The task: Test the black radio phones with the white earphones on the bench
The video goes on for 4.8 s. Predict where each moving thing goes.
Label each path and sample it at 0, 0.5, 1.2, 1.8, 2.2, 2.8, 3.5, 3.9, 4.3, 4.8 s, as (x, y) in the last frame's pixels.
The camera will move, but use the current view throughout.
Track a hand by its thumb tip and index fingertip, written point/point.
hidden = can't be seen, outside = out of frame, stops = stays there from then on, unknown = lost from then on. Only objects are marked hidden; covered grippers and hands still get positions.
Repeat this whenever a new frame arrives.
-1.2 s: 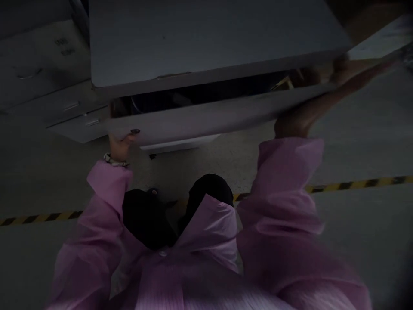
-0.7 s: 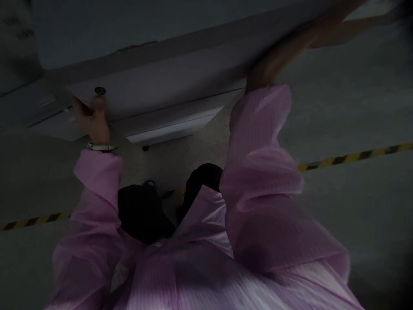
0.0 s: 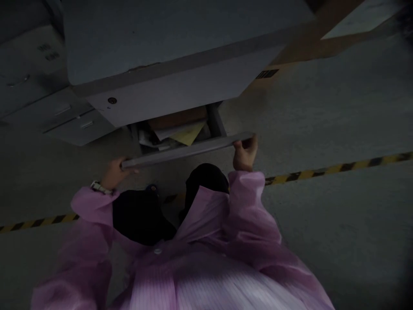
gray drawer of papers: (186, 152) (193, 179) (192, 183) (185, 185) (182, 183) (176, 183) (226, 160) stops
flat brown cardboard box: (177, 120) (177, 120) (185, 128) (189, 157) (195, 170) (189, 159) (177, 133) (190, 119) (191, 115) (193, 110)
stack of white and yellow papers: (182, 133) (182, 133) (182, 133) (182, 133) (175, 127) (164, 128) (201, 123) (210, 111) (206, 114) (200, 118)
left hand: (140, 166)/(132, 161) (140, 192)/(141, 188) (141, 194)/(142, 190) (142, 194)/(143, 190) (143, 194)/(143, 188) (144, 194)/(142, 188) (165, 163)/(159, 143) (190, 148)/(183, 123) unknown
right hand: (235, 140)/(242, 131) (264, 163)/(259, 155) (197, 127)/(189, 120) (170, 170)/(169, 159) (166, 147)/(169, 150) (167, 147)/(168, 141) (201, 128)/(206, 132) (190, 123)/(199, 114) unknown

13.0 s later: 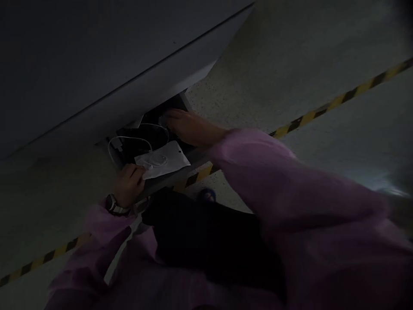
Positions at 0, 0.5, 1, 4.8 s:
white plastic pouch with cable: (163, 160) (166, 162) (163, 162) (165, 139)
right hand: (174, 126)/(163, 127) (152, 107)/(147, 96) (169, 124)/(166, 113) (166, 182)/(153, 182)

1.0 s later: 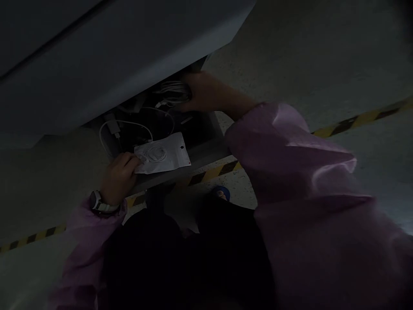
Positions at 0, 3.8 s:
gray drawer of cables: (165, 133) (156, 140)
white plastic pouch with cable: (162, 154) (165, 127)
right hand: (172, 109)/(171, 95) (162, 177)/(147, 176)

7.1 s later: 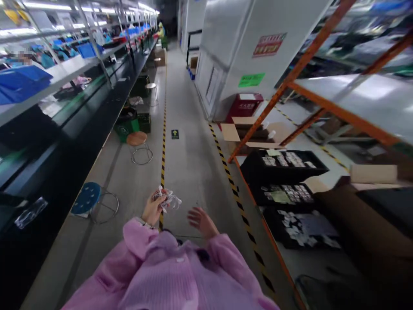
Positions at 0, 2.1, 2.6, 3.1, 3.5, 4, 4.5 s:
white wired earphones: (165, 198) hidden (167, 55) (160, 51) (156, 49) (153, 44) (150, 43)
white wired earphones: (172, 202) hidden (168, 51) (163, 48) (160, 46) (160, 40) (154, 38)

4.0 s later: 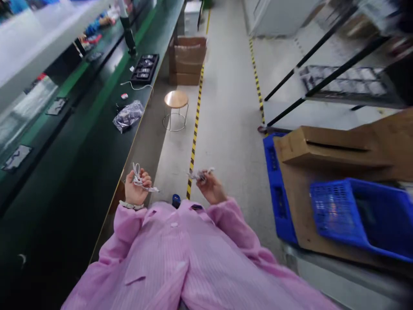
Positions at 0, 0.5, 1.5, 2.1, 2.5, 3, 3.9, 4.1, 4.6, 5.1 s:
white wired earphones: (140, 179) (137, 108) (128, 97) (133, 102) stops
white wired earphones: (201, 176) (164, 90) (147, 70) (143, 69) (141, 69) (147, 61) (153, 63) stops
left hand: (134, 173)/(141, 173) (130, 103)/(134, 96) (125, 89)/(125, 85) (142, 75)/(138, 76) (142, 69)/(144, 69) (145, 63)/(145, 66) (154, 77)/(150, 79) stops
right hand: (201, 176)/(203, 175) (168, 91)/(169, 90) (147, 68)/(149, 72) (143, 63)/(143, 66) (142, 65)/(140, 71) (144, 54)/(145, 61) (152, 62)/(154, 63) (155, 67)/(155, 65) stops

